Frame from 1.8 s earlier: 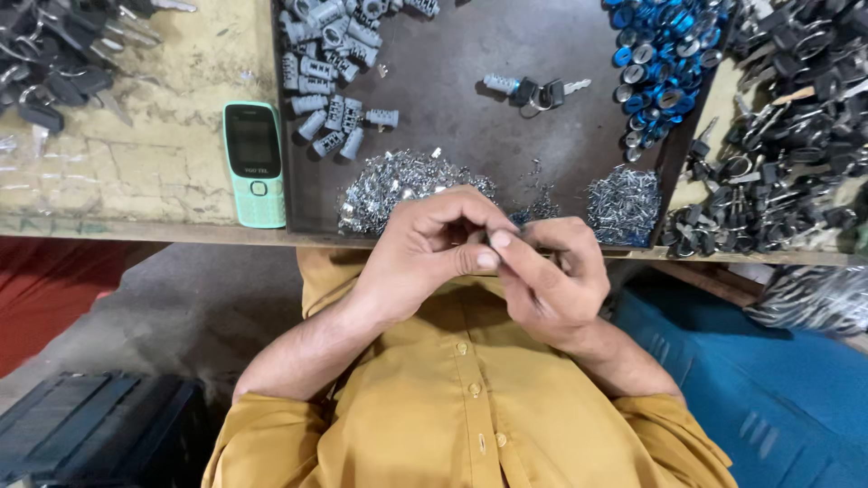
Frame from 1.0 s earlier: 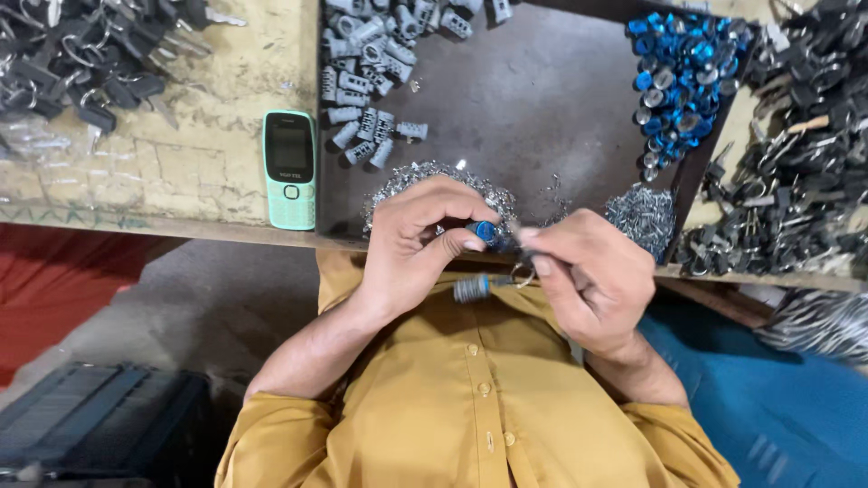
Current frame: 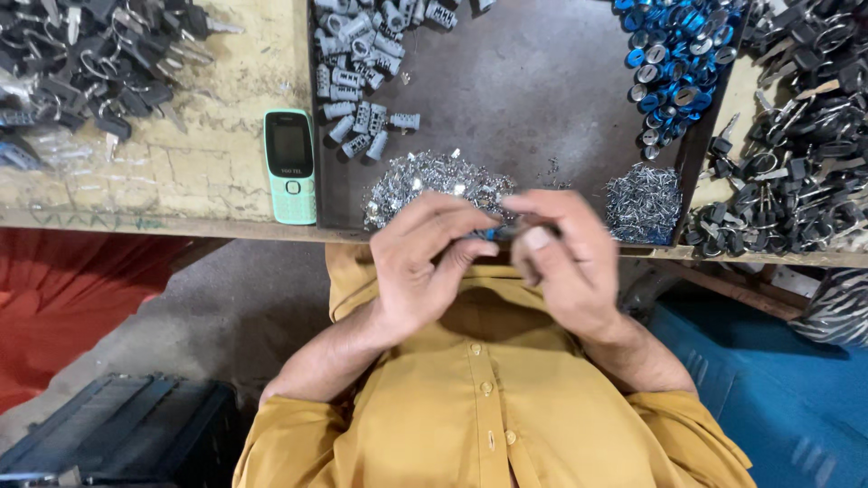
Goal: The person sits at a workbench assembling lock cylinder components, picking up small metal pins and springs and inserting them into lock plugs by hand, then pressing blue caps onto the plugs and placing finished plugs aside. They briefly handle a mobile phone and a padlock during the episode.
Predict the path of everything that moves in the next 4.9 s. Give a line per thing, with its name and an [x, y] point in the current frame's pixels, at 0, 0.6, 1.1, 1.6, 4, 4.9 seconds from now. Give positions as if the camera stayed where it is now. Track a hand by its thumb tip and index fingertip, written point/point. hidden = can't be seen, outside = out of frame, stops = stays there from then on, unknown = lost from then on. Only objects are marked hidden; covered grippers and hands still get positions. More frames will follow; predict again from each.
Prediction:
grey lock plug with blue cap: [487, 233] [508, 263] [498, 249] [490, 252] hidden hidden
black keys on a ring with a lock plug: [515, 233] [556, 241] [529, 250] [534, 243] hidden hidden
left hand: [490, 242]/[486, 219] [497, 255]/[515, 255] [495, 258]/[493, 241] [472, 237]/[443, 177] [367, 214]/[339, 192] [356, 202]/[340, 183]
right hand: [532, 229]/[513, 202] [485, 288]/[523, 245] [522, 259]/[513, 225] [517, 255]/[510, 238] unknown

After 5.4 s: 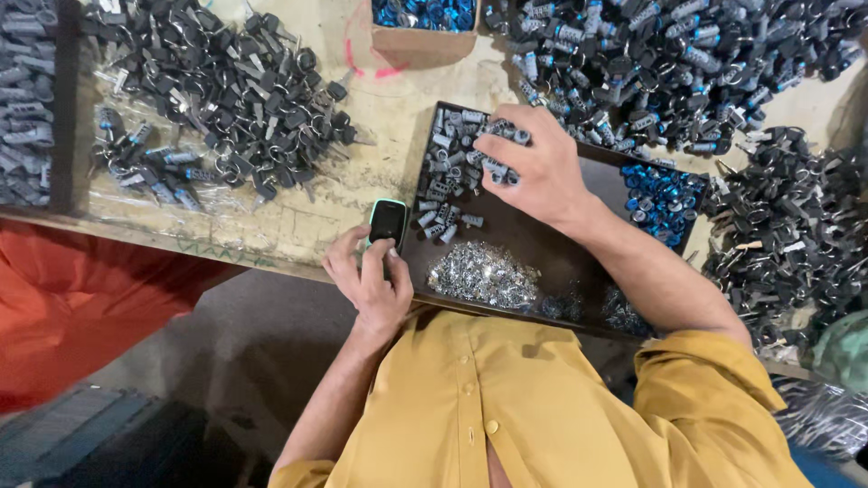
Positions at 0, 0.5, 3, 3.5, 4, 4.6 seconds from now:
handful of grey lock plugs: [503, 149] [478, 155] hidden hidden hidden hidden
handful of grey lock plugs: hidden hidden hidden hidden outside [490, 156]
left hand: [389, 253]/[388, 240] [383, 247]/[381, 236] [414, 275]/[402, 258] [417, 275]/[404, 257] [405, 260]/[400, 246] [389, 247]/[387, 235]
right hand: [488, 170]/[480, 144] [457, 210]/[446, 160] unknown

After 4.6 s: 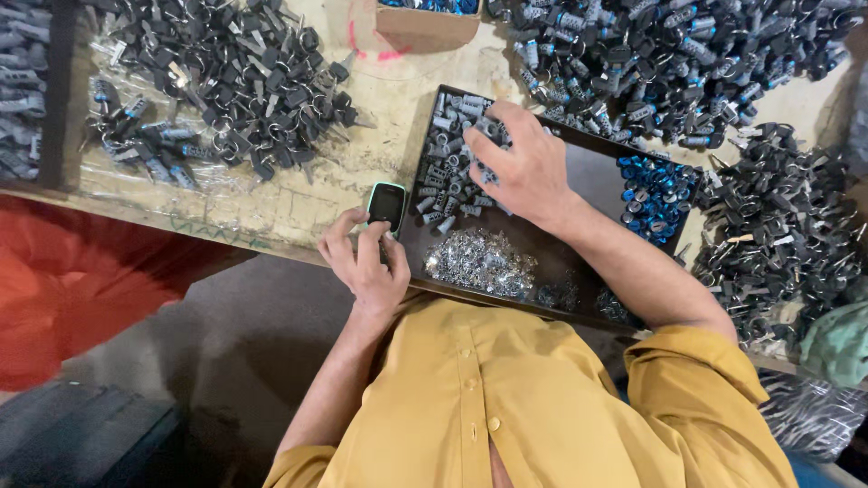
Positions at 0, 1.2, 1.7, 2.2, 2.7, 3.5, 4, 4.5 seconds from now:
grey slotted lock plug: hidden [495, 251] [495, 251] [494, 251] [555, 179] [561, 192] stops
grey slotted lock plug: hidden hidden [575, 242] [575, 242] [580, 241] [586, 240] [605, 202] [588, 181]
right hand: [476, 162]/[470, 133] [456, 216]/[440, 150] [511, 177]/[514, 141] [493, 265]/[485, 258] [555, 192]/[557, 174] [585, 249]/[583, 230] [604, 190]/[612, 162] [586, 190]/[587, 175]

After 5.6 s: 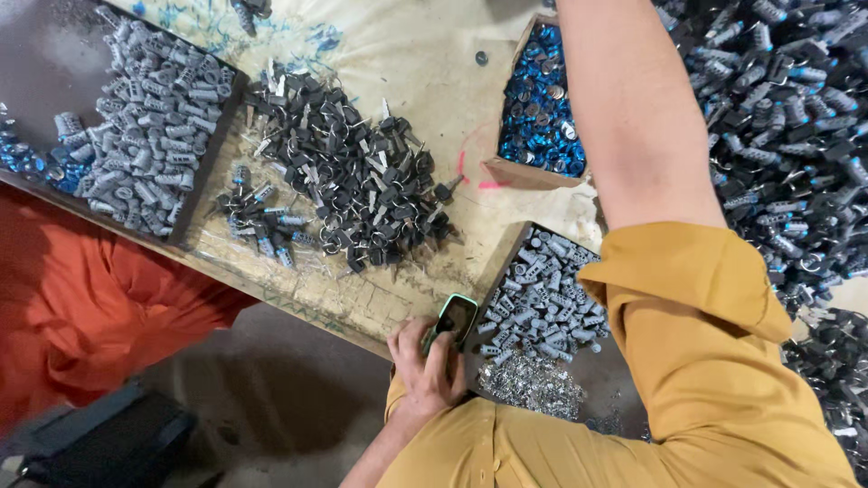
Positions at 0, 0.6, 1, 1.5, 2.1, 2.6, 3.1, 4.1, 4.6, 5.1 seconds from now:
handful of grey lock plugs: hidden hidden hidden hidden [632, 163] [581, 277] [557, 283] hidden hidden hidden
left hand: [460, 350]/[450, 328] [461, 352]/[453, 330] [461, 353]/[453, 332] [460, 351]/[454, 332] [447, 338]/[447, 324] [436, 324]/[439, 314] [435, 322]/[437, 312] [426, 317]/[420, 308] [411, 315]/[409, 314] [410, 309]/[412, 306]

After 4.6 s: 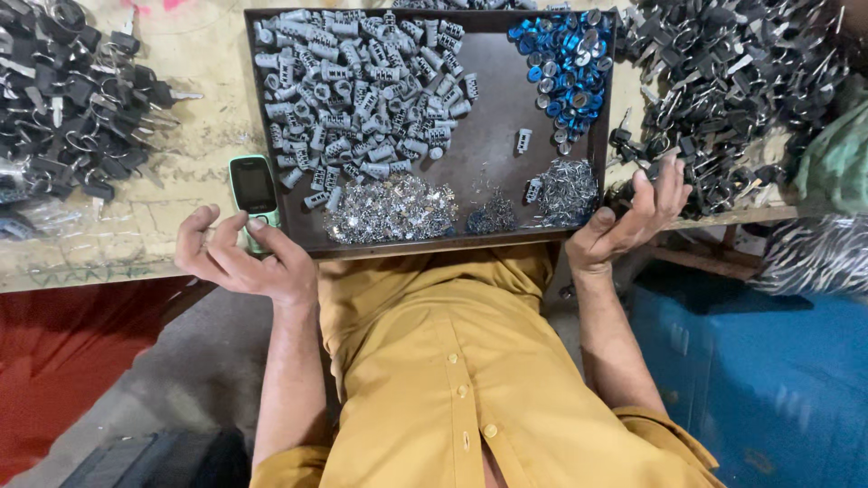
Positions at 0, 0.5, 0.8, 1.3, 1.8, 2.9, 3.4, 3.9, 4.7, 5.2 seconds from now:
grey slotted lock plug: [522, 141] [522, 141] [522, 141] [522, 141] [509, 139] [516, 58] stops
left hand: [245, 220]/[241, 219] [246, 215]/[240, 209] [242, 219]/[236, 214] [233, 234]/[227, 230] [247, 232]/[245, 228] [250, 241]/[245, 237] [433, 253]/[422, 235] [469, 280]/[469, 273] [450, 242]/[442, 239] [451, 243]/[444, 239]
right hand: [611, 209]/[640, 167] [609, 195]/[634, 159] [608, 195]/[631, 164] [537, 200]/[542, 185] [524, 148]/[528, 137] [453, 225]/[446, 202] [466, 227]/[465, 216] [475, 273]/[481, 266] [514, 190]/[505, 170] [508, 194]/[499, 176]

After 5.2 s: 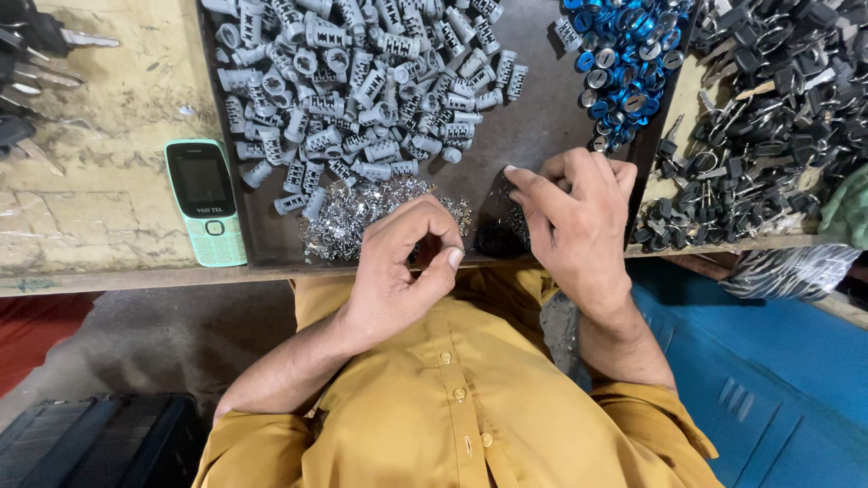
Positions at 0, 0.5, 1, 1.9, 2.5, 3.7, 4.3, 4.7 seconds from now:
small metal pin: hidden hidden hidden hidden [580, 232] [540, 251] [541, 247] hidden
left hand: [453, 254]/[446, 250] [454, 254]/[447, 249] [454, 253]/[445, 250] [503, 249]/[498, 249] [483, 253]/[478, 251] [528, 246]/[528, 252] [530, 249]/[525, 250] [479, 225]/[474, 232]
right hand: [520, 195]/[513, 175] [529, 184]/[529, 168] [529, 173]/[531, 165] [525, 248]/[527, 241] [591, 236]/[595, 222] [545, 250]/[557, 248] [529, 251]/[555, 249] [515, 178]/[528, 152]

